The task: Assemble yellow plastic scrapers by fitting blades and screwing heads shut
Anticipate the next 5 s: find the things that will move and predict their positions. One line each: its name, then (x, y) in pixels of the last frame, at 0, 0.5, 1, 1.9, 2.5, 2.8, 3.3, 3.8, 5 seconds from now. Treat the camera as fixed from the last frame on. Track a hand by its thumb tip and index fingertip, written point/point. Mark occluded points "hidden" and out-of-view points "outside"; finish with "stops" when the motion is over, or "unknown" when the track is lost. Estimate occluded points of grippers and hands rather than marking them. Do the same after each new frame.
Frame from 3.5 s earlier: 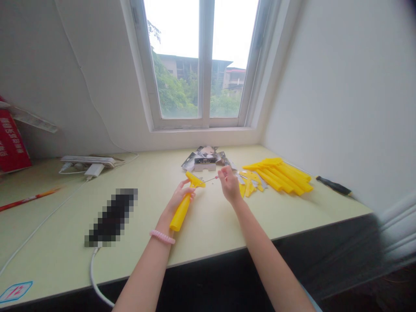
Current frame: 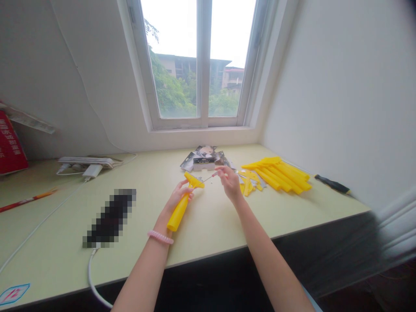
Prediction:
yellow plastic scraper: (182, 204) (182, 204) (182, 204) (183, 202) (181, 200) (182, 199) (182, 200) (182, 200) (179, 187)
small clear-handled screwdriver: (215, 174) (215, 175) (215, 175) (215, 175) (226, 170) (223, 181) hidden hidden hidden
printed cardboard sleeve: hidden hidden hidden hidden hidden hidden hidden (203, 163) (209, 199)
left hand: (193, 190)/(191, 178) (193, 190)/(191, 178) (193, 189)/(190, 178) (192, 187)/(189, 176) (188, 184)/(185, 176) (189, 183)/(186, 175) (188, 183)/(185, 175) (187, 183)/(184, 175) (171, 177)/(169, 170)
right hand: (220, 171)/(215, 170) (219, 170)/(217, 172) (219, 170)/(219, 173) (220, 170)/(219, 173) (229, 169)/(229, 171) (226, 182)/(227, 183) (211, 173)/(211, 169) (208, 166)/(215, 157) (217, 190)/(210, 187)

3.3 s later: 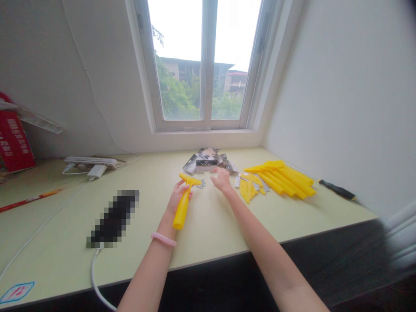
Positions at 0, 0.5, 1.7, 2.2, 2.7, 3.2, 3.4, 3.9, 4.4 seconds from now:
yellow plastic scraper: (185, 202) (184, 202) (182, 189) (188, 183) (194, 186) (199, 186) (201, 190) (212, 194) (214, 182)
printed cardboard sleeve: hidden (206, 165) (212, 202) (207, 194) (215, 189) (214, 190) (212, 187) (202, 190) (188, 177)
left hand: (191, 186)/(188, 177) (190, 186)/(187, 177) (174, 179)/(172, 172) (183, 179)/(182, 173) (188, 180)/(188, 176) (192, 183)/(193, 180) (197, 187)/(199, 181) (201, 193)/(202, 188) (183, 183)/(186, 174)
right hand: (213, 176)/(214, 172) (210, 169)/(218, 160) (220, 193)/(213, 190) (216, 184)/(211, 182) (218, 184)/(213, 181) (216, 182)/(212, 181) (217, 181)/(214, 181) (217, 190)/(212, 178) (227, 182)/(220, 177)

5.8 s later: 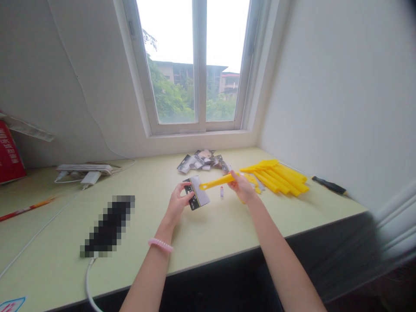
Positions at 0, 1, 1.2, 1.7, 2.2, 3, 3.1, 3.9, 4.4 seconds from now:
yellow plastic scraper: (214, 183) (212, 182) (199, 170) (158, 172) (161, 168) stops
printed cardboard sleeve: (196, 193) (194, 195) (184, 188) (155, 184) (159, 180) stops
yellow plastic scraper handle: hidden hidden hidden hidden hidden (289, 176) (288, 177) (192, 204) (185, 210)
left hand: (195, 192)/(191, 186) (192, 193)/(193, 189) (180, 189)/(180, 182) (159, 187)/(155, 181) (163, 185)/(161, 183) (184, 186)/(188, 184) (186, 187)/(190, 185) (184, 181)/(191, 185) (183, 184)/(187, 185)
right hand: (231, 171)/(230, 174) (230, 170)/(230, 172) (230, 171)/(229, 170) (228, 175)/(226, 174) (224, 178)/(222, 179) (290, 180)/(293, 177) (290, 180)/(293, 178) (194, 213)/(196, 208) (233, 187)/(235, 188)

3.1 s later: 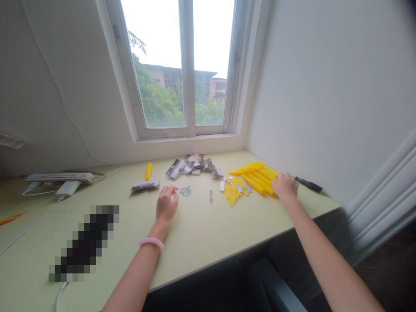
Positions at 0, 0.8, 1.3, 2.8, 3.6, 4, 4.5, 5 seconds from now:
yellow plastic scraper handle: (273, 179) (179, 211) (173, 217) (179, 224) (176, 230) (176, 231) (175, 231) (174, 235)
metal scraper blade: (222, 185) (222, 185) (222, 184) (185, 187) (195, 178) (187, 196) (185, 194) (184, 196)
left hand: (174, 193)/(179, 190) (172, 187)/(179, 190) (171, 190)/(175, 191) (185, 197)/(188, 196) (189, 202)/(193, 204) (190, 201)/(193, 202) (190, 201)/(192, 202) (186, 198)/(188, 202)
right hand: (274, 181)/(277, 179) (181, 220)/(183, 214) (221, 190)/(224, 191) (196, 182)/(197, 183) (198, 185)/(193, 177) (190, 195)/(189, 194) (189, 197)/(190, 200) (186, 199)/(188, 203)

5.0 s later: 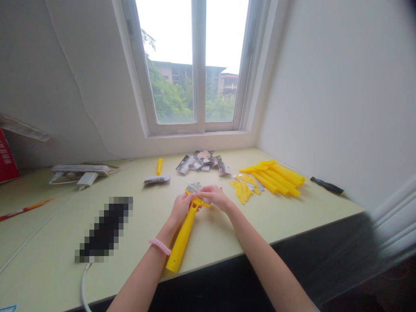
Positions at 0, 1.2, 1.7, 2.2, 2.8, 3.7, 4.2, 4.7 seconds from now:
metal scraper blade: (196, 192) (193, 191) (191, 191) (191, 191) (191, 190) (184, 188) (185, 190) (188, 190)
yellow plastic clamp plate: hidden hidden (239, 186) (235, 184) (198, 181) (194, 191) (194, 191) (190, 194)
left hand: (197, 193)/(199, 198) (191, 191)/(191, 194) (190, 190)/(189, 194) (189, 190)/(189, 194) (190, 191)/(190, 193) (189, 189)/(190, 191) (181, 188)/(185, 191) (180, 191)/(183, 192)
right hand: (197, 194)/(199, 198) (200, 188)/(199, 193) (238, 188)/(244, 188) (241, 192)/(239, 190) (198, 181)/(197, 181) (195, 193)/(193, 195) (196, 194)/(194, 197) (195, 195)/(190, 192)

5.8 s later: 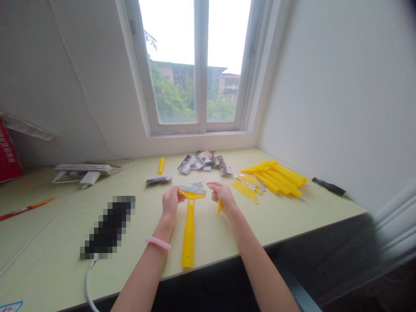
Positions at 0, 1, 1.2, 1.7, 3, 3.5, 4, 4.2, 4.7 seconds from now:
yellow plastic clamp plate: (220, 206) (217, 213) (218, 214) hidden (189, 193) (188, 194) (188, 195) (189, 194) (191, 193)
right hand: (209, 185)/(209, 186) (202, 193)/(206, 196) (202, 194)/(204, 198) unknown

